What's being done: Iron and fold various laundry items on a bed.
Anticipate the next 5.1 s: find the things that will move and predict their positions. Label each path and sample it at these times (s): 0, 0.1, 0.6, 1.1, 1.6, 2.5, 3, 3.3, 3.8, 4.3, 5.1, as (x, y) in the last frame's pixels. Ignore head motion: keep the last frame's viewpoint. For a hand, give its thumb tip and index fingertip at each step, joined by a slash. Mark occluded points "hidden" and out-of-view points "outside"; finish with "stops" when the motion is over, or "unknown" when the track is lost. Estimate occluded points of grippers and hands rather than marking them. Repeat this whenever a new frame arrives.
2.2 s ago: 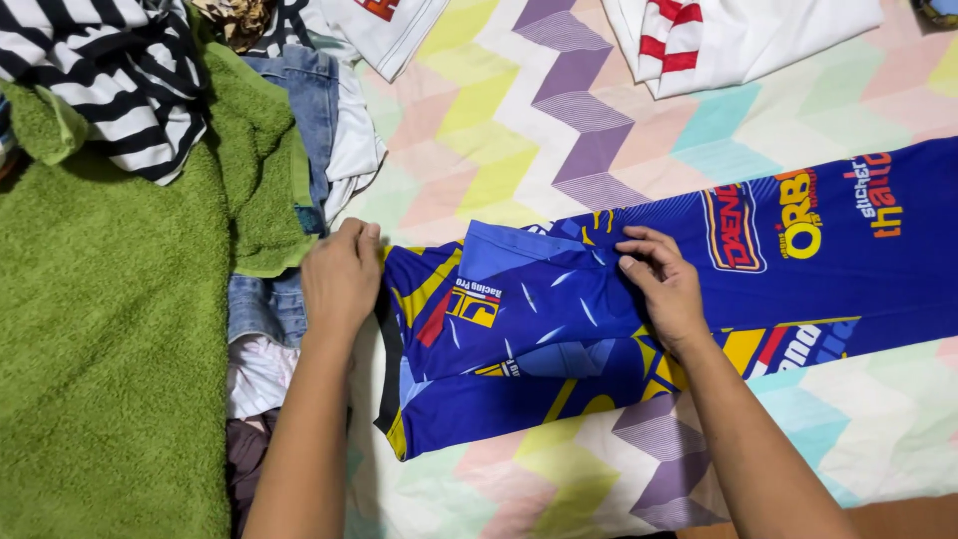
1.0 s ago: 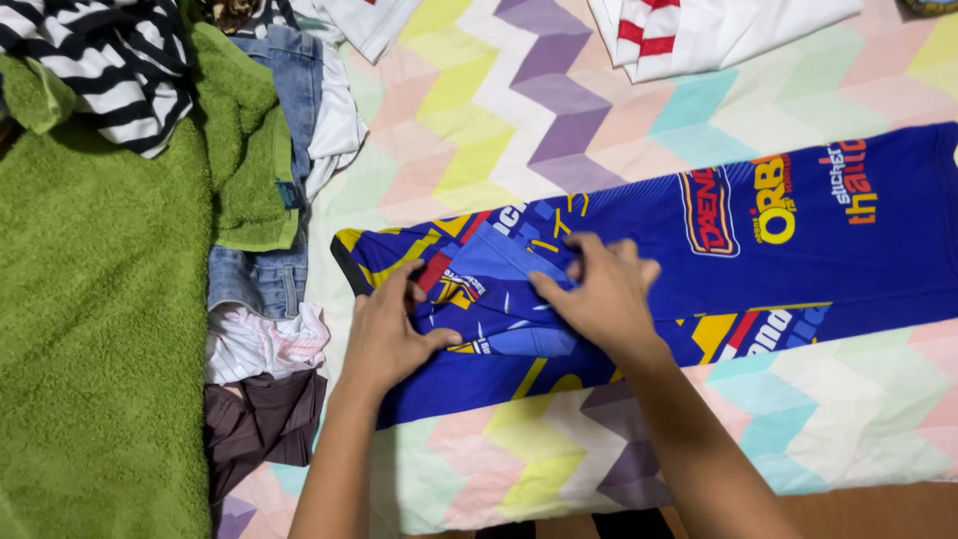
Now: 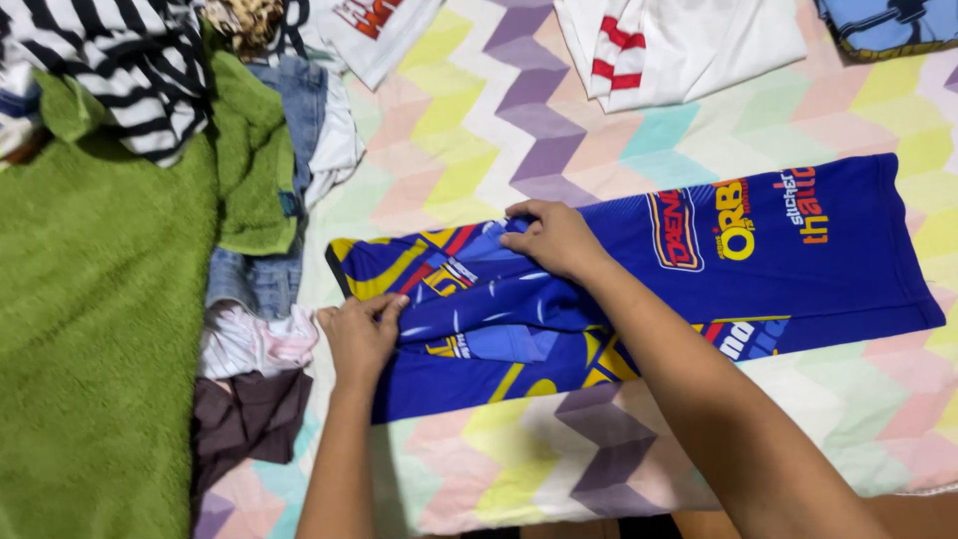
blue and yellow racing jersey: (636, 281) (642, 277) (615, 285) (639, 288) stops
blue and white iron: hidden outside outside outside outside (729, 346) (556, 281) (568, 300) (788, 247) (805, 277) (847, 255)
left hand: (405, 301)/(395, 302) (400, 301)/(391, 300) (378, 319)/(369, 325) (437, 304)/(393, 277) (772, 295)/(712, 242) (531, 294)/(490, 253) (536, 299)/(519, 251) (535, 305)/(523, 257) (546, 304)/(538, 258) (723, 283)/(708, 228) (840, 270)/(841, 201)
right hand: (505, 244)/(514, 215) (509, 252)/(527, 213) (518, 345)/(538, 345) (614, 381)/(622, 374) outside (801, 357)/(779, 365) (567, 281)/(569, 277) (571, 316)/(578, 301) (848, 233)/(846, 236) (885, 289)/(883, 275) outside/(956, 239)

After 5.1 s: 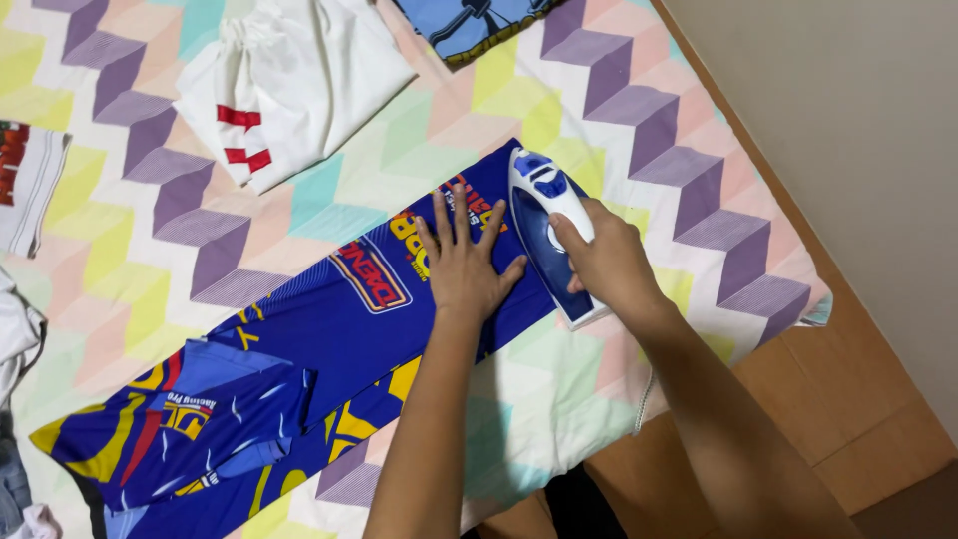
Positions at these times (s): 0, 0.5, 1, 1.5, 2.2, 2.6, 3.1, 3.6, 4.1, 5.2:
blue and yellow racing jersey: (322, 356) (322, 356) (322, 356) (331, 365) (340, 364) (339, 346) (338, 352) (349, 356) stops
blue and white iron: (554, 232) (582, 243) (663, 269) (169, 480) (108, 504) (107, 537) outside (238, 470) (471, 397) (471, 300)
left hand: (524, 259)/(499, 201) (521, 258)/(500, 203) (176, 423)/(130, 414) (136, 489)/(101, 504) (165, 528)/(158, 525) outside outside (218, 432)/(182, 404) (230, 429)/(184, 402) (442, 305)/(406, 259)
right hand: (548, 216)/(562, 215) (587, 234)/(594, 227) (678, 256)/(663, 275) (151, 483)/(163, 477) (76, 511)/(106, 497) outside/(121, 537) outside/(286, 536) (229, 501)/(249, 461) (447, 421)/(460, 405) (467, 295)/(482, 272)

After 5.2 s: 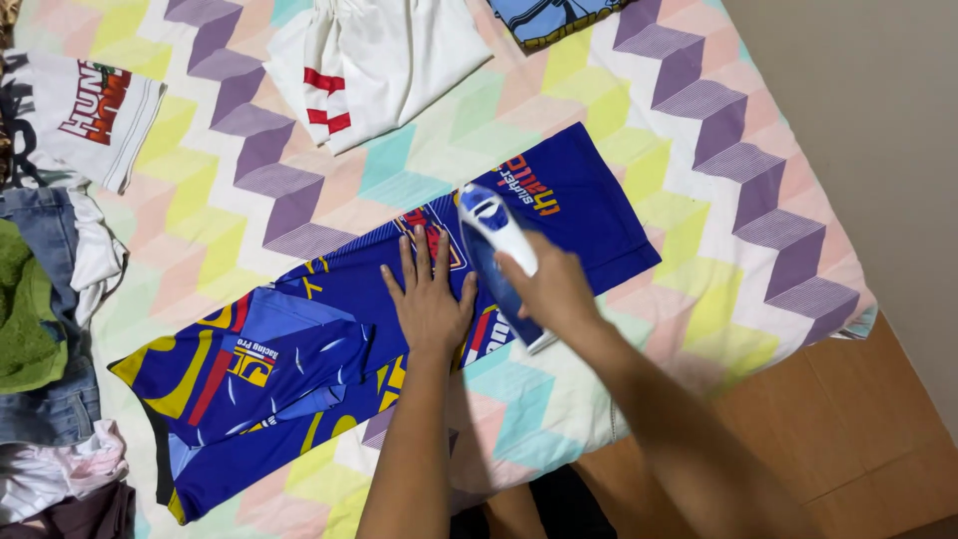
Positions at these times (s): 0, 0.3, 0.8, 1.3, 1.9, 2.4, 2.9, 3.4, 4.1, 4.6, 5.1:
blue and yellow racing jersey: (382, 314) (382, 314) (382, 314) (377, 310) (363, 336) (366, 344) (356, 350) (341, 351) (307, 368) (288, 383) (285, 384)
blue and white iron: (504, 262) (641, 181) (740, 199) stops
left hand: (472, 274)/(442, 228) (461, 270)/(444, 228) (557, 213)/(542, 163) (560, 175)/(548, 151) (381, 246)/(389, 221) (335, 276)/(357, 264) (335, 292)/(312, 248) (420, 292)/(377, 262) (267, 354)/(257, 303) (168, 424)/(151, 365) (174, 507)/(148, 420)
right hand: (501, 256)/(515, 240) (647, 156)/(659, 152) (701, 225)/(735, 181) (607, 242)/(636, 236) (423, 329)/(430, 314) (379, 366)/(382, 353) (336, 405)/(341, 386) (474, 301)/(504, 264) (304, 398)/(291, 377) (279, 372)/(271, 356) (283, 349)/(323, 315)

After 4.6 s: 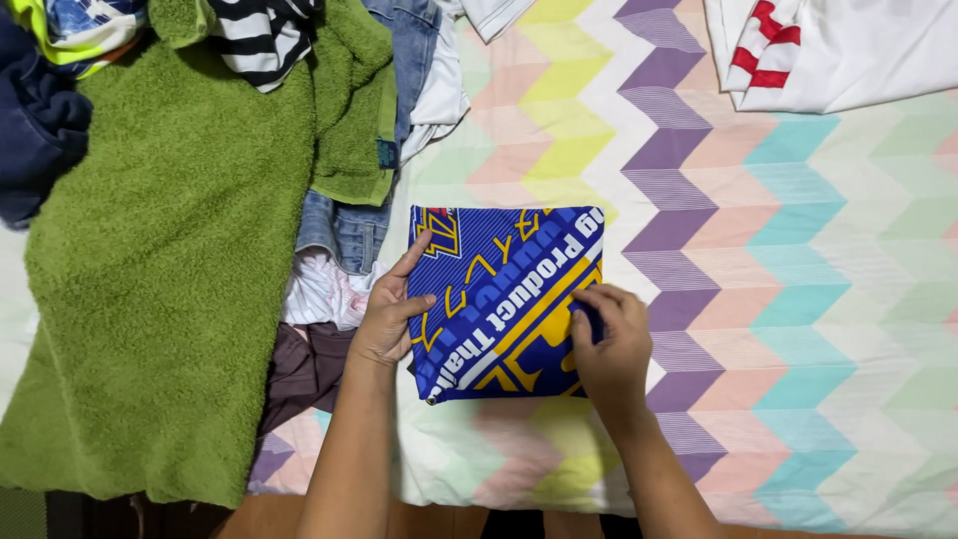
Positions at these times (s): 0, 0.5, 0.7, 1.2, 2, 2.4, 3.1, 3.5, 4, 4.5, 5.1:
blue and yellow racing jersey: (506, 304) (496, 301) (495, 293) (625, 253) (588, 302) (600, 296) outside outside outside outside outside
left hand: (441, 305)/(433, 235) (416, 385)/(420, 290) (414, 313)/(424, 295) (470, 221)/(570, 206) (526, 291)/(523, 275) (544, 335)/(559, 260) outside outside outside (864, 152)/(877, 116) (534, 189)/(521, 144)
right hand: (577, 312)/(580, 293) (561, 283)/(601, 263) (553, 271)/(559, 253) (611, 348)/(570, 303) (653, 346)/(685, 319) (687, 348)/(697, 298) outside outside outside outside (535, 244)/(583, 148)

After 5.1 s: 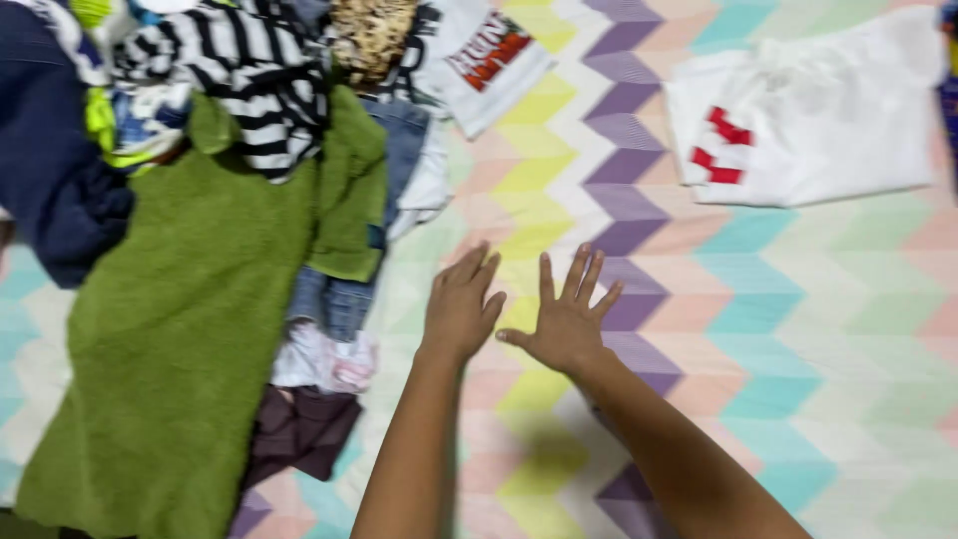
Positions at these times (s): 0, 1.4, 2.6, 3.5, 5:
black and white striped top: (239, 82) (404, 200) (715, 464) (674, 375) (649, 355)
left hand: (498, 291)/(488, 252) (489, 390)/(497, 378) (415, 377)/(411, 392) (438, 341)/(432, 329) (419, 340)/(426, 336)
right hand: (498, 340)/(545, 257) (487, 264)/(484, 198) outside outside (887, 348)/(870, 331)

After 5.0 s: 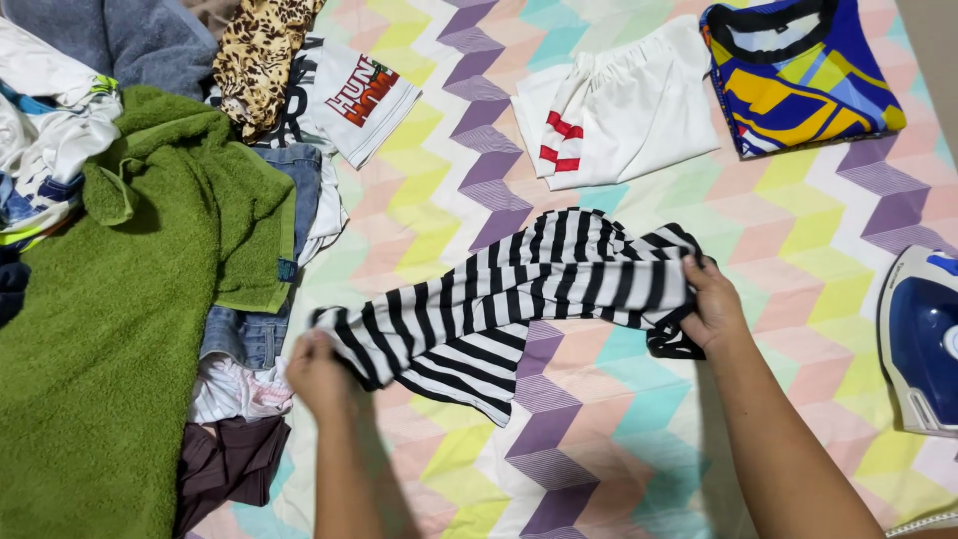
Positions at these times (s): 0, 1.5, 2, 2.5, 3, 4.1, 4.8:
blue and white iron: (922, 341) (922, 341) (922, 341) (922, 341) hidden (255, 408) (299, 308)
black and white striped top: (509, 299) outside (548, 275) (564, 289) (552, 289) (488, 273) (485, 266)
left hand: (318, 331)/(326, 328) outside (351, 426)/(349, 408) (362, 445)/(356, 454) (373, 449)/(358, 462) (358, 437)/(347, 447) (363, 386)/(339, 381)
right hand: (686, 258)/(677, 250) outside (747, 371)/(754, 368) (823, 381)/(827, 370) unknown

